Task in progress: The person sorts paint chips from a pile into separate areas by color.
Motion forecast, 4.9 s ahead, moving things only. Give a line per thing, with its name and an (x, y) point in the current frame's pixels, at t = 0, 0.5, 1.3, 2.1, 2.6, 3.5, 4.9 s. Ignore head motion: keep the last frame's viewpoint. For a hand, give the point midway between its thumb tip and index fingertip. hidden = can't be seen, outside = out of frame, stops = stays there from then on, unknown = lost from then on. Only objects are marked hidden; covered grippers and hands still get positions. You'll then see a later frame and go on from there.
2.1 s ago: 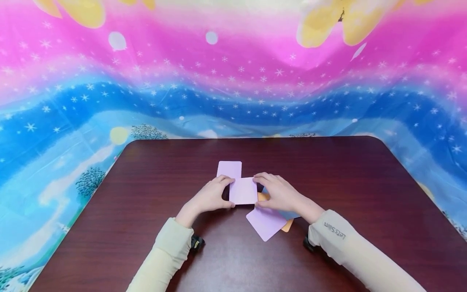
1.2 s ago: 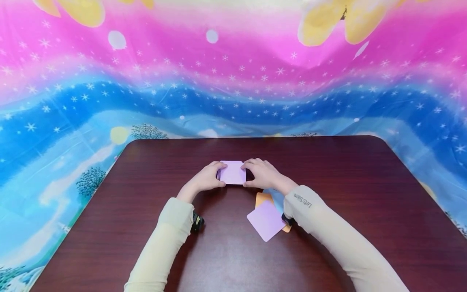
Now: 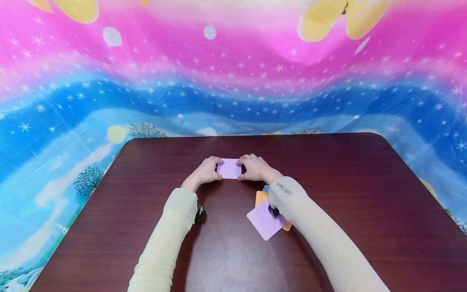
left hand: (224, 169) (226, 170) (236, 177) (252, 194) (258, 210) (260, 221) (263, 217)
right hand: (239, 171) (239, 169) (252, 176) (265, 190) (273, 206) (277, 220) (271, 214)

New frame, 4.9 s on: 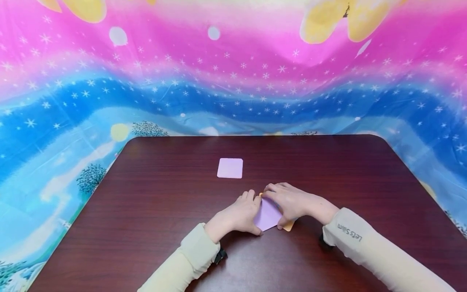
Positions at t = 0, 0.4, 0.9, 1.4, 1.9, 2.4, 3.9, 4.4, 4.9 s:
light purple paint chip: (267, 214) (264, 206) (255, 192) (244, 181) (235, 173) (233, 168) stops
left hand: (264, 216) (259, 208) (248, 194) (238, 183) (229, 175) (228, 170) (228, 172) (237, 176) (247, 181)
right hand: (272, 213) (269, 205) (261, 191) (254, 181) (246, 175) (242, 172) (243, 172) (253, 176) (263, 180)

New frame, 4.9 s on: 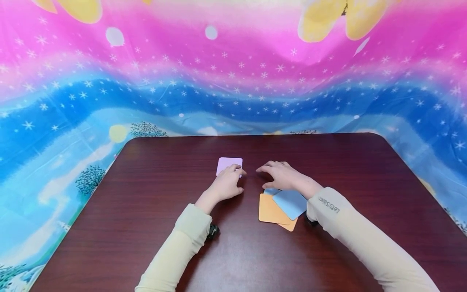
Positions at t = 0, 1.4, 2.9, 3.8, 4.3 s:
mint blue-green paint chip: (290, 204) (289, 203) (276, 193) (254, 188) (242, 187)
left hand: (246, 181) (279, 204) (271, 198) (250, 189) (238, 186)
right hand: (262, 179) (296, 199) (280, 194) (260, 189) (250, 187)

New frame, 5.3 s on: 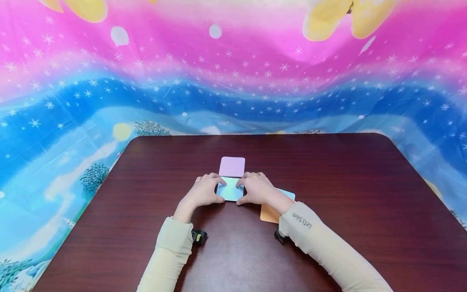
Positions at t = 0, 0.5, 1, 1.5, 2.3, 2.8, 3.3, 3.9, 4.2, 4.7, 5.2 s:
orange paint chip: (271, 213) (271, 213) (271, 213) (271, 213) (275, 209) (276, 208) (275, 206) (265, 205) (255, 208) (241, 216) (231, 220)
left hand: (227, 193) (227, 192) (241, 191) (262, 198) (271, 211) (271, 211) (272, 208) (260, 206) (250, 210) (236, 220) (225, 224)
right hand: (239, 196) (240, 196) (260, 190) (275, 196) (282, 211) (283, 210) (283, 208) (274, 207) (265, 210) (252, 219) (241, 226)

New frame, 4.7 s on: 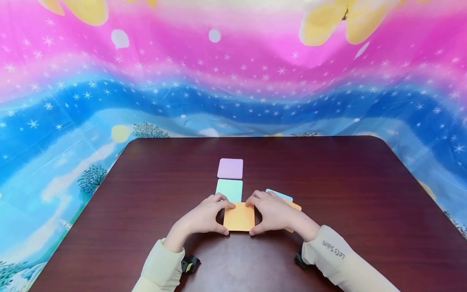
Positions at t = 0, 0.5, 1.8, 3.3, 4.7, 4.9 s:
orange paint chip: (239, 217) (229, 220) (226, 220) (226, 215) stops
orange paint chip: (293, 208) (293, 208) (293, 208) (284, 210) stops
left hand: (234, 221) (223, 225) (219, 221) (270, 212) (279, 214) (280, 214)
right hand: (250, 220) (239, 226) (233, 226) (284, 214) (292, 220) (291, 219)

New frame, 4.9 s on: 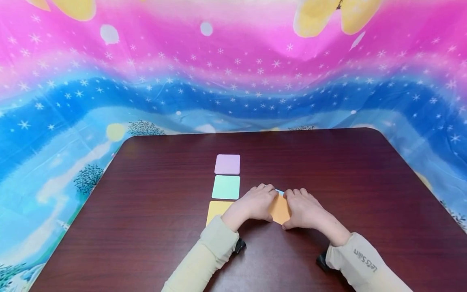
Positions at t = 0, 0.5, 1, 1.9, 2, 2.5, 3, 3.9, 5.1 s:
orange paint chip: (280, 208) (281, 209) (279, 208) (264, 205) (261, 206) (245, 209) (233, 211) (224, 216) (225, 223)
left hand: (277, 209) (277, 208) (276, 208) (260, 205) (257, 205) (241, 209) (231, 212) (221, 217) (248, 206)
right hand: (288, 214) (289, 214) (288, 214) (271, 208) (268, 208) (257, 212) (246, 216) (236, 221) (263, 207)

